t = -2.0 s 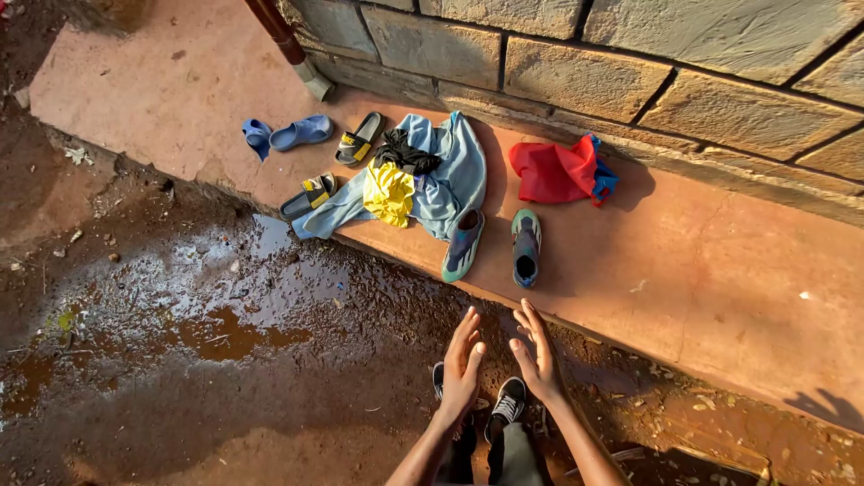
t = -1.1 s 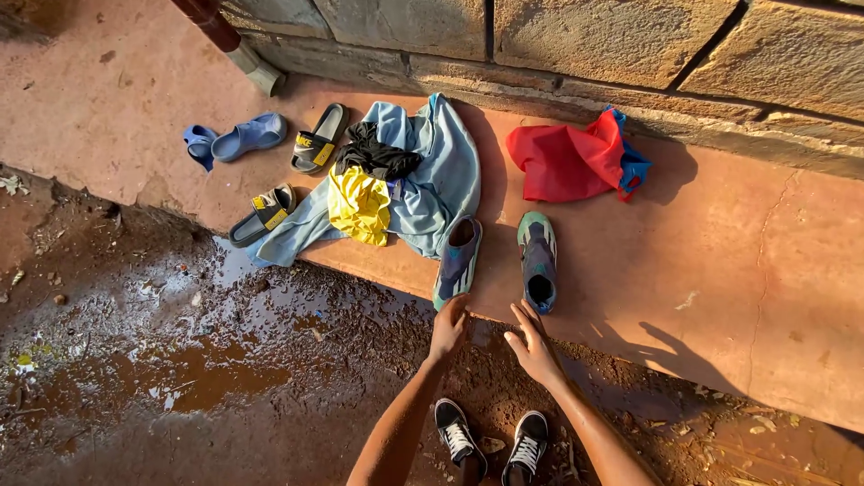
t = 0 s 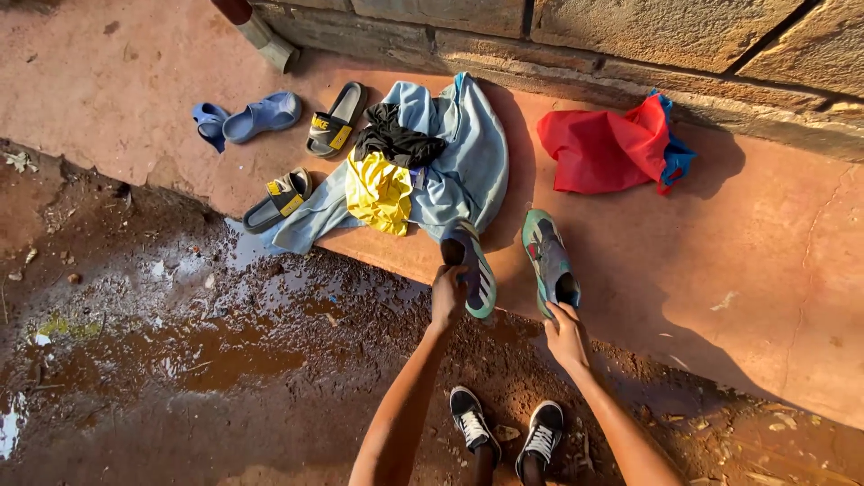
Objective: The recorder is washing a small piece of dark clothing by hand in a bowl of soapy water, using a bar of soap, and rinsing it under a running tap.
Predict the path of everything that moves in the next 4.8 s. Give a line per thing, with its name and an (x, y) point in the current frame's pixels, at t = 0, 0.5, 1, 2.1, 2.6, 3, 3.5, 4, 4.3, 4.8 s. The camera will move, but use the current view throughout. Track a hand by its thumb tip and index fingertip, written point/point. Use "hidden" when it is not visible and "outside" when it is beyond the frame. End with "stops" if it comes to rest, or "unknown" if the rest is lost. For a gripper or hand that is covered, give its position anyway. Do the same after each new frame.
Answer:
mint green and grey football shoe: (470, 269) (461, 328) (466, 381) outside outside outside outside outside outside outside
mint green and grey football shoe with red patch: (549, 262) (541, 287) (511, 341) outside outside outside outside outside outside outside
left hand: (460, 282)/(463, 267) (445, 347)/(439, 341) (466, 453)/(450, 436) outside outside outside outside outside outside outside
right hand: (547, 319)/(550, 301) (529, 369)/(535, 336) (536, 453)/(529, 414) outside outside outside outside outside outside outside

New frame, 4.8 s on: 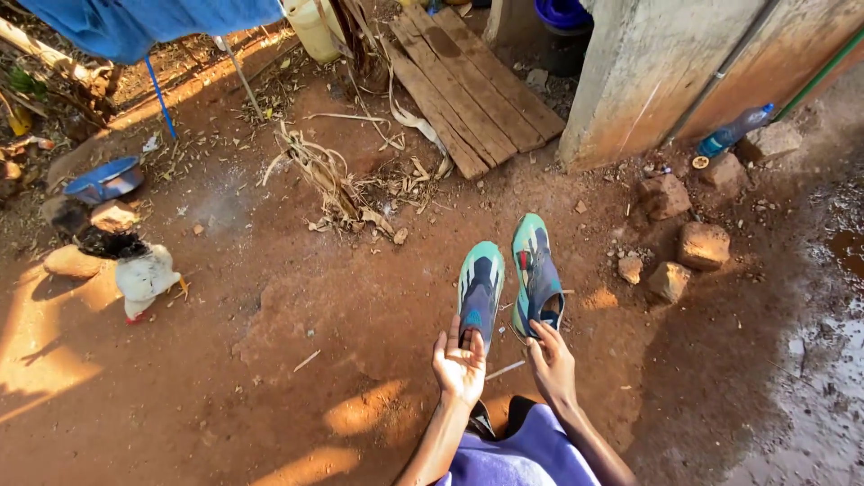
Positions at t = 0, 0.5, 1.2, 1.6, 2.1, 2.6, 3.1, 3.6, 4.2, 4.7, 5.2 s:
mint green and grey football shoe: (479, 292) (480, 259) (490, 192) (483, 149) (487, 100) (494, 35) outside outside outside outside outside
mint green and grey football shoe with red patch: (537, 274) (535, 235) (538, 171) (534, 139) (523, 85) (528, 25) outside outside outside outside outside
left hand: (442, 332)/(457, 317) (446, 294)/(460, 278) (459, 215)/(473, 203) (451, 167)/(466, 157) (457, 115)/(471, 107) (464, 45)/(477, 37) outside outside outside outside outside
right hand: (530, 340)/(534, 322) (530, 290)/(533, 274) (529, 212)/(533, 199) (515, 172)/(521, 160) (513, 113)/(516, 103) (520, 49)/(523, 39) outside outside outside outside outside

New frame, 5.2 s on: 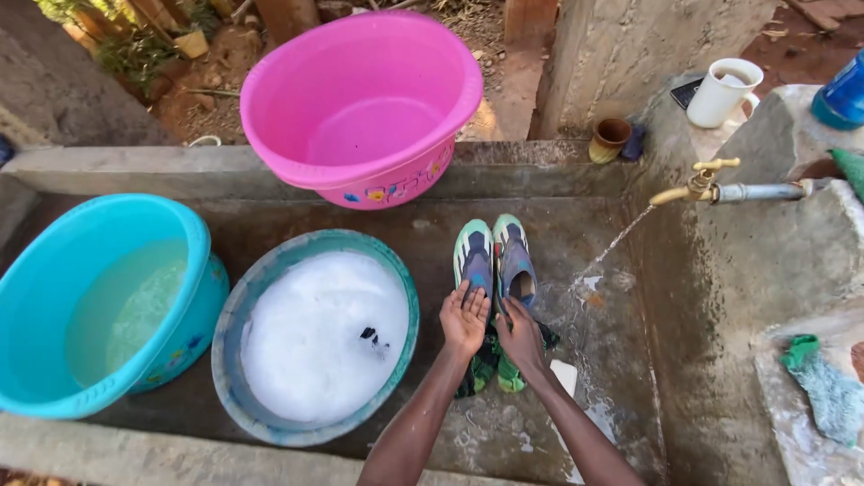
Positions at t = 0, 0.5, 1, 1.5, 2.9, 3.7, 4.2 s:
mint green and grey football shoe: (474, 262) (474, 261) (481, 296) stops
mint green and grey football shoe with red patch: (513, 262) (511, 261) (520, 286) stops
left hand: (453, 293)/(466, 283) (459, 281)/(471, 274) (458, 345)/(467, 334) (456, 419)/(463, 400) (383, 462)/(401, 436) (373, 437)/(384, 422) (360, 419)/(368, 400)
right hand: (500, 316)/(506, 297) (489, 311)/(500, 289) (478, 368)/(488, 333) (476, 418)/(485, 381) (432, 451)/(450, 412) (404, 441)/(418, 402) (371, 430)/(372, 397)

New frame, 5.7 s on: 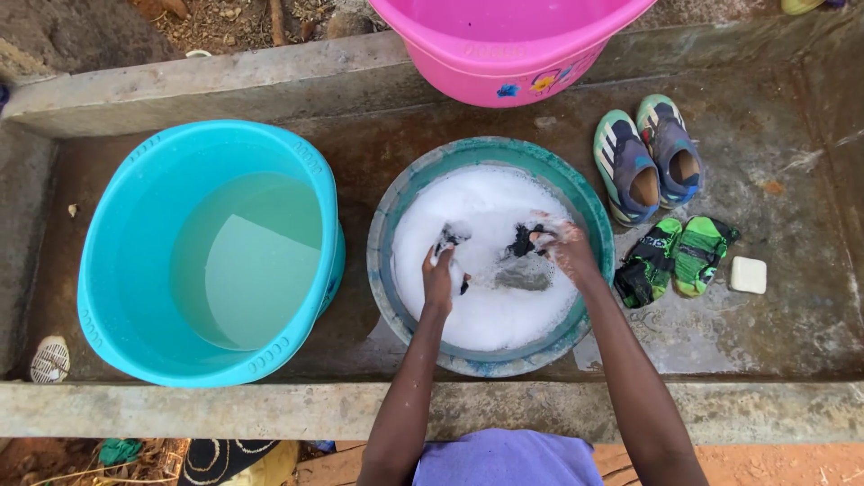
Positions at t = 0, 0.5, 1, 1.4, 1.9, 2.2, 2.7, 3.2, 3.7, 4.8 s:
small black garment: (513, 242) (497, 287) (483, 289) (488, 289) (481, 294) (475, 289) (474, 293) (480, 290) (483, 251) (478, 272)
left hand: (453, 245)/(452, 239) (484, 281)/(481, 270) (473, 261)/(489, 265) (474, 263)/(482, 263) (468, 267)/(482, 269) (466, 263)/(476, 260) (473, 276)/(484, 261) (476, 261)/(482, 274) (466, 265)/(464, 261) (473, 273)/(465, 261)
right hand: (538, 239)/(533, 216) (515, 294)/(502, 278) (473, 323)/(461, 309) (500, 266)/(487, 245) (497, 306)/(478, 286) (456, 322)/(458, 319) (454, 311)/(452, 312) (474, 263)/(478, 276) (499, 263)/(493, 248) (523, 273)/(519, 255)

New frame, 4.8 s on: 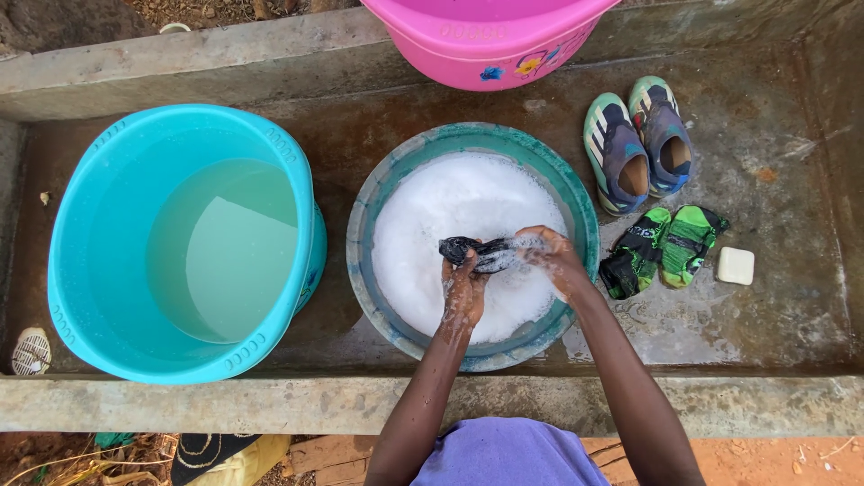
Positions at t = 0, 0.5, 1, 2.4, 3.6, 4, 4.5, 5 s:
small black garment: (477, 252) (511, 251) (501, 269) (510, 265) (490, 254) (476, 264) (484, 264) (470, 265)
left hand: (471, 254)/(463, 242) (498, 260)/(474, 234) (494, 267)/(490, 251) (485, 253)/(474, 246) (472, 251)/(481, 249) (470, 247)/(469, 256) (474, 249)/(463, 235) (463, 245)/(450, 230)
right hand: (522, 254)/(518, 236) (503, 244)/(512, 232) (509, 244)/(513, 239) (516, 231)/(512, 229) (513, 247)/(514, 241) (501, 266)/(489, 235) (494, 274)/(498, 264) (476, 264)/(473, 257)

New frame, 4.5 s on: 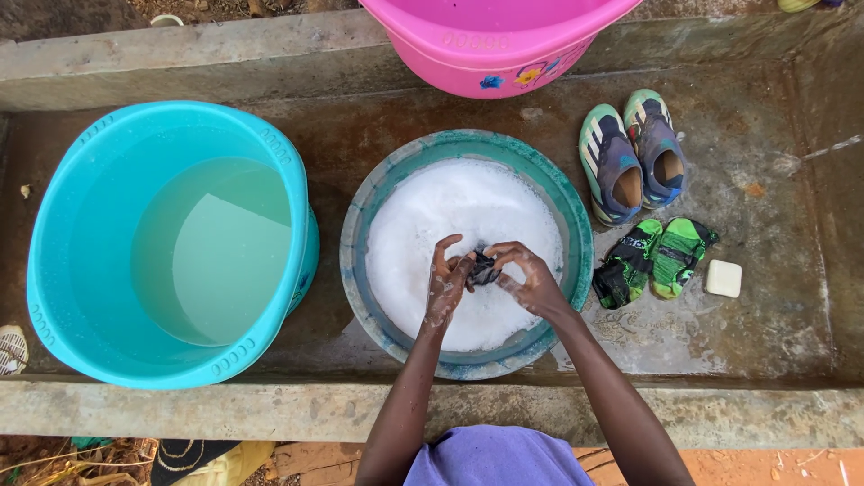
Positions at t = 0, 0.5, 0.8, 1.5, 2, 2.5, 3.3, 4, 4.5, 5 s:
small black garment: (481, 269) (465, 270) (466, 260) (477, 287) (480, 280) (495, 271) (461, 264) (462, 280) (469, 256) (492, 275)
left hand: (471, 254)/(460, 239) (459, 250)/(446, 234) (461, 254)/(450, 241) (473, 254)/(486, 259) (480, 251)/(483, 266) (479, 230)/(485, 249) (456, 269)/(491, 275) (444, 253)/(460, 264) (463, 260)/(441, 242) (494, 305)/(490, 275)
right hand: (490, 279)/(495, 269) (470, 268)/(467, 261) (477, 261)/(473, 246) (479, 263)/(470, 248) (462, 281)/(464, 252) (503, 209)/(491, 219) (487, 267)/(477, 272) (460, 312)/(457, 294) (489, 245)/(491, 230) (521, 285)/(477, 257)

